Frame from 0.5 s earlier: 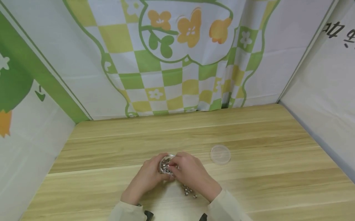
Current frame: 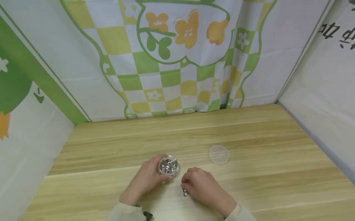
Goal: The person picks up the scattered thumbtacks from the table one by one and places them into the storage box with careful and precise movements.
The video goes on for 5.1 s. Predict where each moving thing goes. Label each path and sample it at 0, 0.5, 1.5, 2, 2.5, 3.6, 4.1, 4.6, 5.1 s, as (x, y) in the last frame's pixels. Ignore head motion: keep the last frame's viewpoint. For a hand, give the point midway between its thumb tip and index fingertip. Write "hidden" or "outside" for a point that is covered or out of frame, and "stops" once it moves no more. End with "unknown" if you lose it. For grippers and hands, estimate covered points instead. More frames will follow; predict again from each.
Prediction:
silver thumbtack: (182, 185) (179, 176) hidden hidden hidden hidden hidden hidden hidden
silver thumbtack: (187, 188) (187, 188) (187, 188) (187, 188) (176, 169) hidden hidden hidden hidden
silver thumbtack: (189, 191) (189, 191) (189, 191) (189, 191) (189, 191) (189, 191) (188, 190) (177, 172) hidden
right hand: (177, 182) (174, 173) (175, 173) (182, 185) (171, 170) (176, 177) (183, 189) (172, 170) (165, 156)

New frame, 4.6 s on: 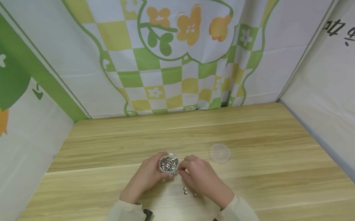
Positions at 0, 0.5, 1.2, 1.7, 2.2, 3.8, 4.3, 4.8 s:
silver thumbtack: (185, 193) (185, 193) (185, 193) (185, 193) (185, 193) hidden (182, 185) hidden
right hand: (173, 168) (165, 155) (175, 176) (179, 187) unknown

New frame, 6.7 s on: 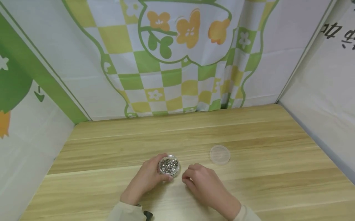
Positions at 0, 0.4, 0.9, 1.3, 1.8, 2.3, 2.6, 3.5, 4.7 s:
round clear storage box: (169, 166) (168, 167) (167, 167) (173, 166) (192, 166) (195, 165) (195, 164) (194, 163) (193, 163)
round translucent lid: (220, 155) (220, 155) (220, 155) (220, 155) (220, 155) (205, 157) (197, 161) (195, 161) (193, 161)
left hand: (166, 165) (166, 165) (166, 165) (170, 165) (188, 164) (191, 163) (191, 162) (189, 159) (189, 159)

